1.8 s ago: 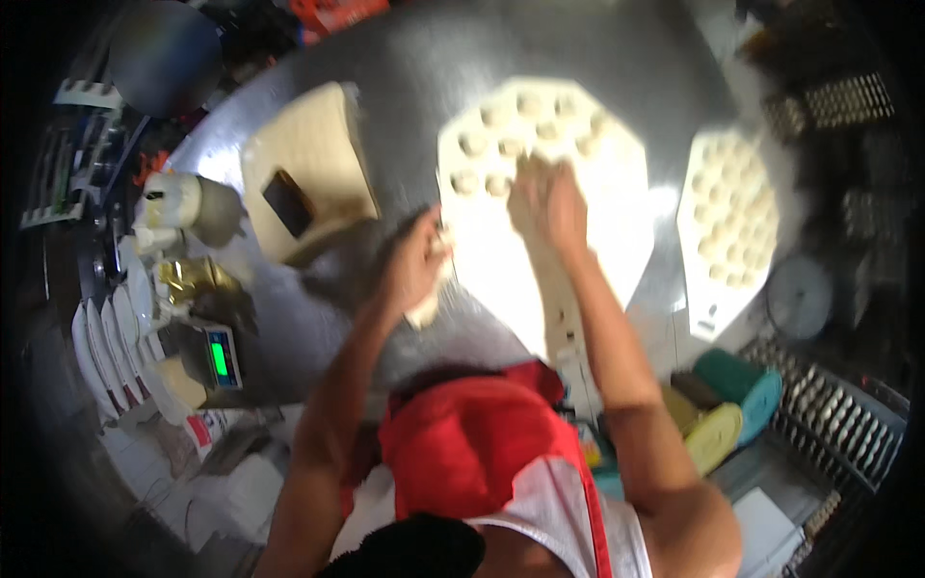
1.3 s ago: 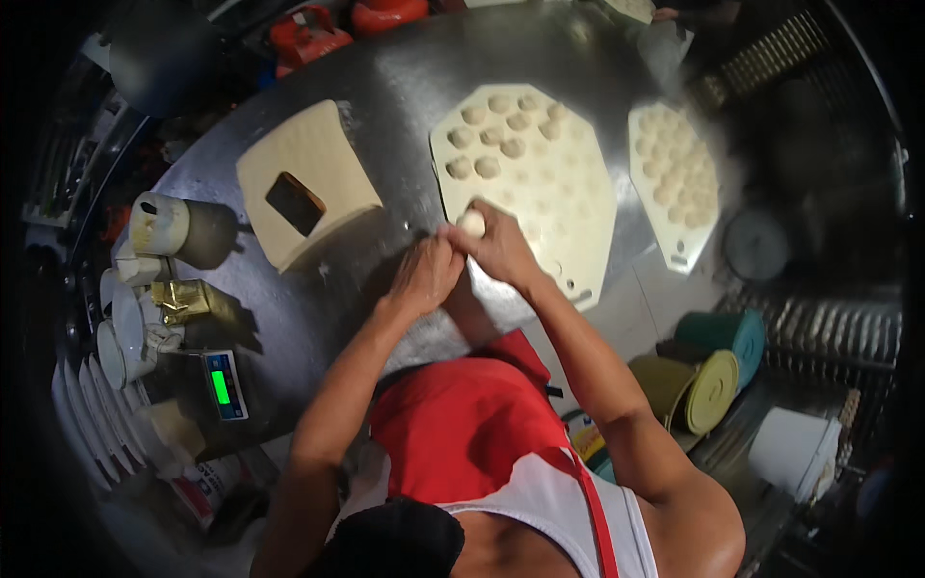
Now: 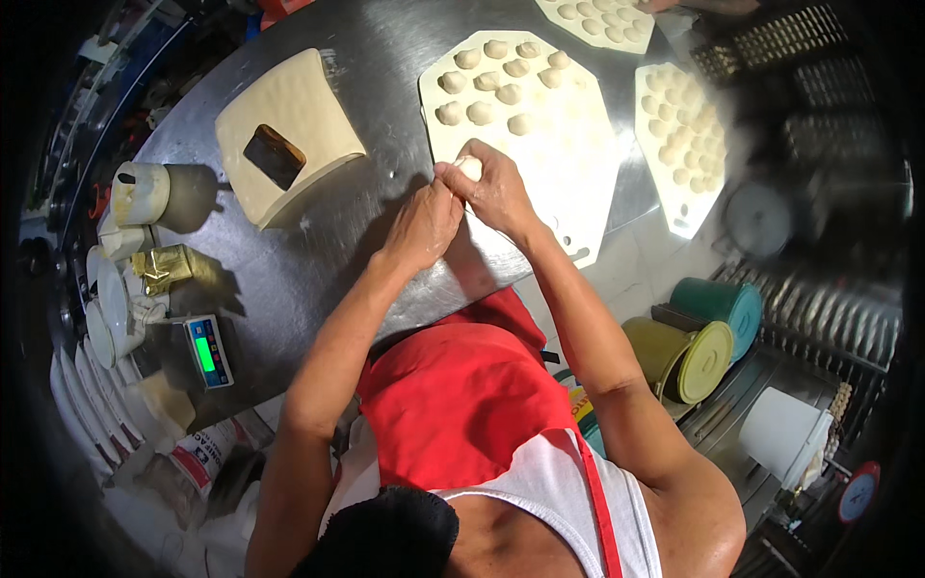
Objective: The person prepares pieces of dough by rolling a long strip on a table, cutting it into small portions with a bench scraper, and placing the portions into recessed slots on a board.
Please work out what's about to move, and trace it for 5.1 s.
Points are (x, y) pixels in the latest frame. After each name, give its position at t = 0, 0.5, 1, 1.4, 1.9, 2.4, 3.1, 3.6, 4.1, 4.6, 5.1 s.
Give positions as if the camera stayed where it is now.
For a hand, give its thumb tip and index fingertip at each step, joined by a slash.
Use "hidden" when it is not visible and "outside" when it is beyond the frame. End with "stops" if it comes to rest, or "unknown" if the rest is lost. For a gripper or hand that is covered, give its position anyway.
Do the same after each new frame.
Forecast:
short dough strip: (442, 184) (420, 214) (426, 210) (348, 261) (324, 252) (324, 252) (324, 252) (324, 252) (324, 252) (319, 261) (416, 221)
white board with recessed slots: (520, 142) (520, 142) (508, 148) (483, 175) (496, 178) stops
dough ball: (468, 168) (537, 113) (513, 130) stops
left hand: (457, 194)/(448, 192) (422, 191)/(413, 189) (423, 221)/(409, 204) (346, 279)/(333, 256) (310, 206)/(278, 199) (282, 199)/(279, 203) (276, 212)/(274, 215) (275, 190)/(283, 195) (289, 186)/(292, 192) (344, 250)/(324, 233) (405, 212)/(402, 194)
right hand: (441, 172)/(464, 173) (532, 113)/(527, 107) (575, 60)/(576, 62) (565, 90)/(562, 91) (511, 244)/(510, 242) (347, 455)/(354, 429) (424, 485)/(423, 441) (346, 457)/(340, 417) (320, 438)/(298, 401) (480, 218)/(478, 209) (416, 206)/(412, 189)

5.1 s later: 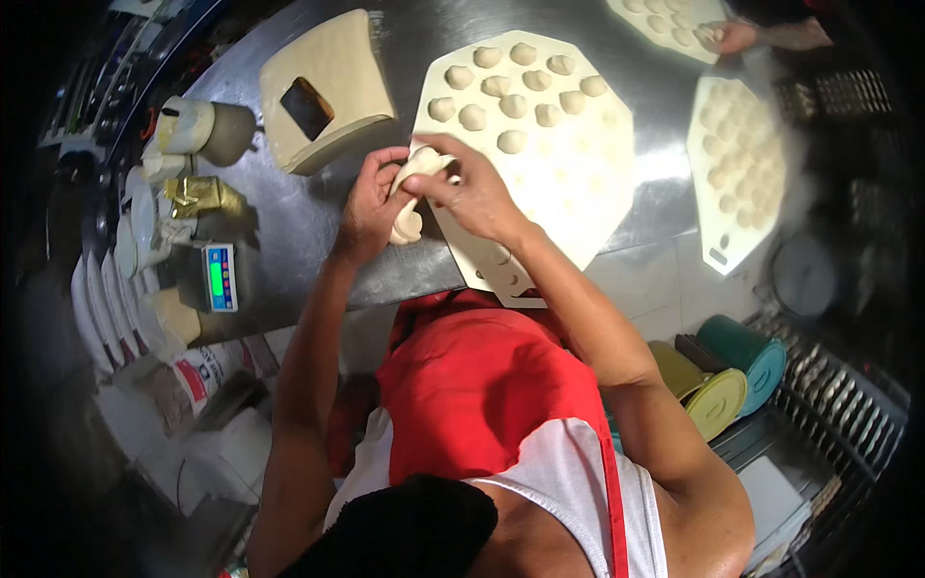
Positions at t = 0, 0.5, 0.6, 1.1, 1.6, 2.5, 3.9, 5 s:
short dough strip: (410, 188) (428, 213) (430, 212) (442, 208) (437, 215) (493, 188) (465, 181) (415, 158)
dough ball: hidden (443, 192) (433, 194) (537, 143) (544, 149) stops
dough ball: hidden hidden hidden hidden (462, 209) (580, 147) (580, 143) (588, 140)
left hand: (410, 177)/(414, 160) (445, 226)/(441, 216) (449, 221)/(445, 205) (450, 203)/(453, 165) (468, 220)/(462, 220) (496, 193)/(487, 147) (460, 196)/(441, 163) (422, 164)/(420, 157)
right hand: (419, 173)/(421, 156) (422, 183)/(451, 190) (417, 189)/(441, 195) (543, 150)/(550, 142) (457, 198)/(477, 198) (552, 154)/(560, 149) (583, 141)/(588, 141) (554, 164)/(555, 154)

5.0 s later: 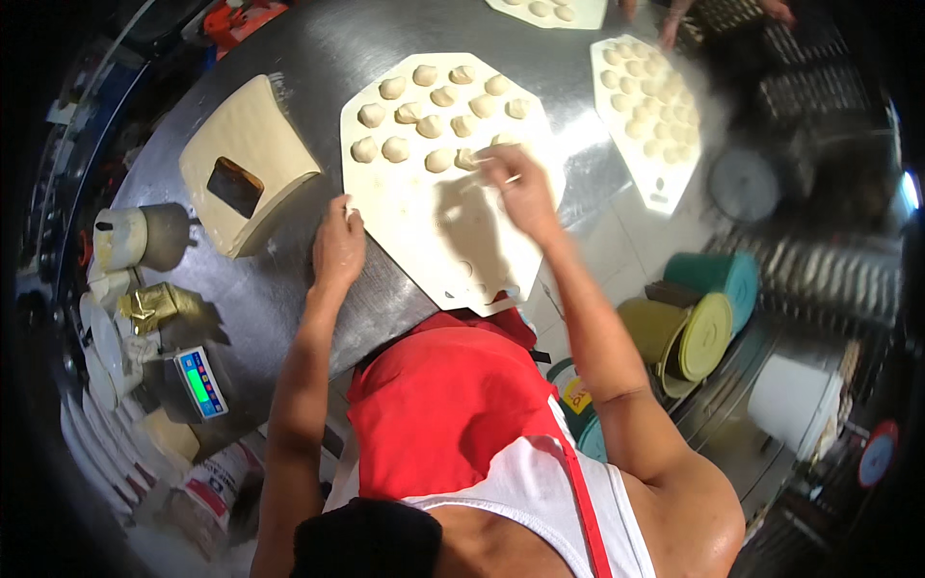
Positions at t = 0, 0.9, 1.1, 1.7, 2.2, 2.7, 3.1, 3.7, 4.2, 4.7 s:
short dough strip: (348, 208) (297, 262) hidden hidden hidden hidden hidden hidden hidden hidden
long dough strip: hidden hidden hidden (235, 200) (211, 209) (183, 276) (230, 348) (263, 370) (296, 308) (295, 320)
bench scraper: (234, 186) (234, 186) (233, 186) (186, 156) (227, 222) (218, 174) (243, 165) stops
left hand: (355, 212)/(351, 206) (300, 254)/(293, 259) (242, 247)/(234, 250) (204, 160)/(199, 156) (185, 195)/(180, 194) (185, 317)/(171, 310) (210, 363)/(192, 354) (252, 398)/(233, 390) (274, 292)/(246, 279) (294, 337)/(262, 326)
right hand: (480, 171)/(477, 162) (328, 159)/(327, 151) (253, 189)/(255, 161) (180, 157)/(176, 135) (236, 234)/(208, 203) (217, 222)/(192, 189) (256, 339)/(283, 322) (288, 327)/(290, 310) (283, 302)/(268, 268) (310, 340)/(292, 301)

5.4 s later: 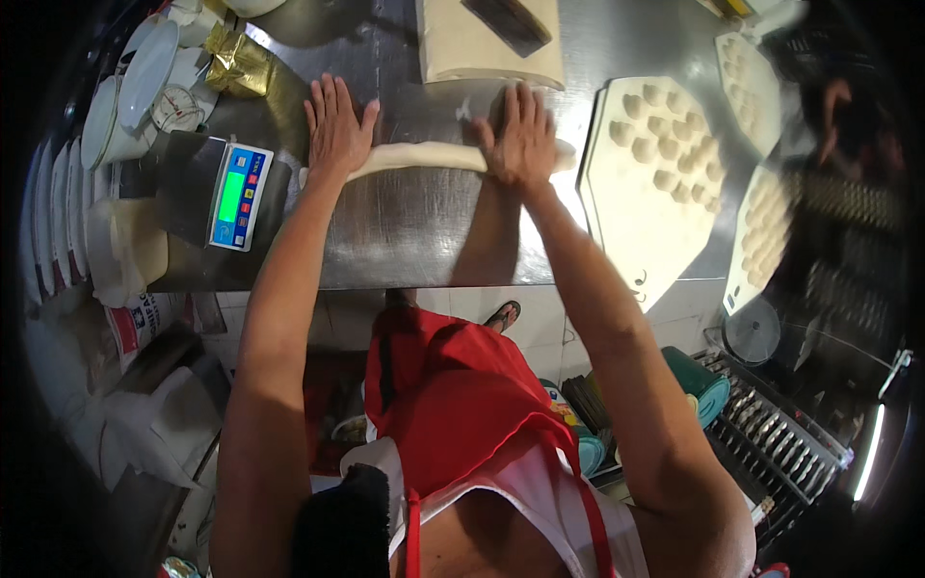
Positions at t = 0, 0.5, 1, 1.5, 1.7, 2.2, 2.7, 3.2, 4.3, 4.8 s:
long dough strip: (431, 155) (444, 244) (439, 148) (466, 203) (449, 198) (504, 203) (525, 215) (463, 230) (491, 220) (432, 221)
dough ball: hidden hidden hidden (595, 216) (715, 203) (710, 197) (705, 191) (725, 205) stops
dough ball: hidden hidden hidden hidden hidden hidden hidden (584, 191) (624, 164) (631, 170)
right hand: (477, 124)/(512, 88) (506, 261)/(534, 217) (496, 112)/(546, 82) (593, 228)/(606, 205) (676, 206)/(687, 196) (681, 189)/(681, 182) (703, 193)/(705, 187) (575, 197)/(580, 179) (614, 172)/(622, 168) (606, 190)/(603, 196)

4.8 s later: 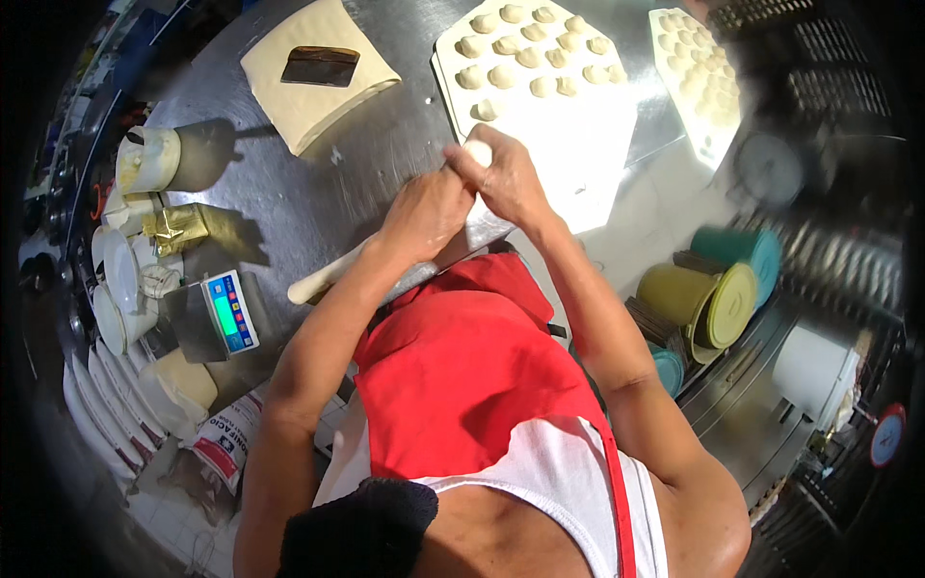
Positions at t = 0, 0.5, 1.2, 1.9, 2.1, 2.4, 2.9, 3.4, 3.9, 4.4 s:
long dough strip: (344, 264) (337, 269) (345, 267) (466, 177) (467, 170) (359, 249) (491, 143) (478, 154) (482, 165) (486, 173)
dough ball: (477, 153) (529, 107) stops
dough ball: hidden hidden (499, 159) (566, 117) stops
dough ball: hidden hidden hidden hidden (489, 154) (539, 143) (596, 109) stops
dough ball: hidden hidden hidden hidden hidden hidden hidden (510, 136) (548, 147) (622, 102)
left hand: (463, 186)/(454, 188) (430, 182)/(424, 164) (476, 190)/(471, 186) (474, 173)/(467, 141) (489, 164)/(483, 151) (510, 171)/(503, 167) (495, 155)/(491, 135) (497, 160)/(490, 141) (519, 165)/(507, 156) (489, 172)/(487, 140)
right hand: (449, 154)/(466, 154) (517, 118)/(516, 109) (467, 157)/(481, 153) (548, 129)/(551, 120) (498, 155)/(497, 139) (508, 139)/(518, 141) (587, 110)/(587, 104) (504, 146)/(506, 131) (508, 143)/(523, 153) (606, 106)/(609, 98)

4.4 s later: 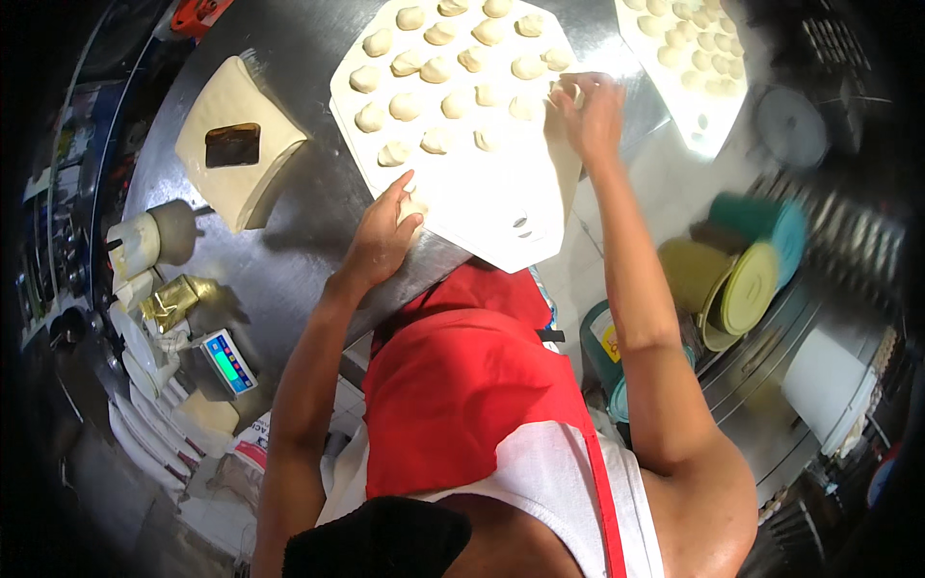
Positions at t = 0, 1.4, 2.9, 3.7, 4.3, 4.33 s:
long dough strip: (410, 214) (416, 235) (402, 265) (404, 229) (414, 282) (416, 278)
dough ball: hidden hidden (424, 218) (470, 176) (481, 177) (481, 177)
left hand: (412, 213)/(409, 174) (423, 231)/(417, 191) (416, 250)/(423, 243) (407, 229)/(399, 197) (405, 257)/(399, 247) (406, 256)/(398, 243)
right hand: (551, 98)/(556, 85) (500, 166)/(513, 148) (405, 237)/(409, 220) (477, 178)/(479, 173) (372, 237)/(401, 229) (369, 234)/(397, 228)

